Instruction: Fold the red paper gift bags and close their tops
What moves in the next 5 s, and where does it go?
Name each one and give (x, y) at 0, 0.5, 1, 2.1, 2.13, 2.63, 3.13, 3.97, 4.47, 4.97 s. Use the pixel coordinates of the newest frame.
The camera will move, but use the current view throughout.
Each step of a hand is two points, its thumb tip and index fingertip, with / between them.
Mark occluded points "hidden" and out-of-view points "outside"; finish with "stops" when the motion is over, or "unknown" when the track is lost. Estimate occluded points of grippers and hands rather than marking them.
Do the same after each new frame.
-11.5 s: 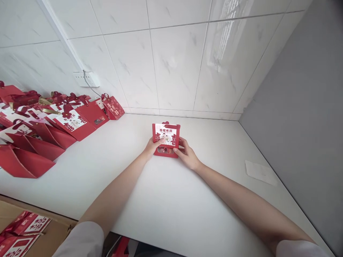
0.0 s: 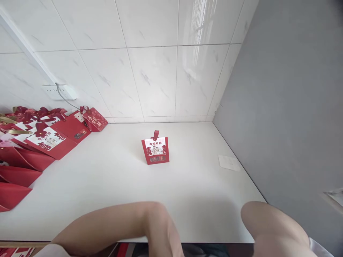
red paper gift bag with window: (156, 151) (156, 149) (162, 144) (162, 143) (161, 143) (161, 145) (162, 147) (159, 146) (158, 153) (161, 151)

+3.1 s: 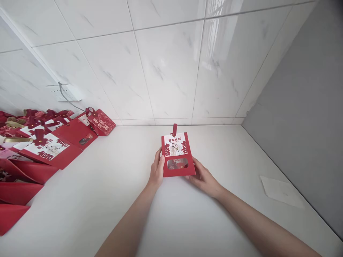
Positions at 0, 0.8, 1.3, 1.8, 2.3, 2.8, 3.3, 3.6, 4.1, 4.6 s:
red paper gift bag with window: (177, 155) (174, 155) (173, 163) (176, 161) (176, 152) (177, 153) (178, 153) (181, 155) (182, 157) (183, 154)
left hand: (164, 155)/(165, 148) (170, 171)/(166, 152) unknown
right hand: (187, 175)/(186, 156) (188, 183)/(187, 164) (184, 188)/(187, 159) (187, 185)/(186, 160) (191, 176)/(188, 159) (193, 170)/(189, 156) (189, 181)/(192, 156) (189, 181)/(195, 155) (196, 168)/(195, 156) (196, 165)/(190, 162)

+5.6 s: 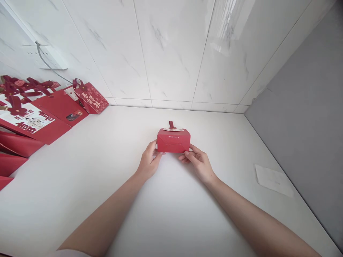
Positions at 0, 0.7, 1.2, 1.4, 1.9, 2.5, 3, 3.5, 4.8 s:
red paper gift bag with window: (173, 140) (174, 140) (173, 133) (165, 141) (157, 134) (168, 145) (169, 153) (168, 155) (165, 176)
left hand: (162, 151)/(162, 140) (161, 151)/(164, 139) (158, 145)/(161, 137) (158, 152)/(168, 140) (139, 140)/(162, 142) (145, 144)/(154, 135) (164, 153)/(163, 146) (163, 155)/(163, 146) (161, 161)/(162, 159)
right hand: (186, 150)/(182, 142) (187, 150)/(182, 143) (189, 158)/(181, 149) (184, 163)/(172, 156) (185, 159)/(184, 143) (182, 157)/(180, 142) (187, 152)/(185, 139) (169, 138)/(172, 147) (168, 155)/(169, 153)

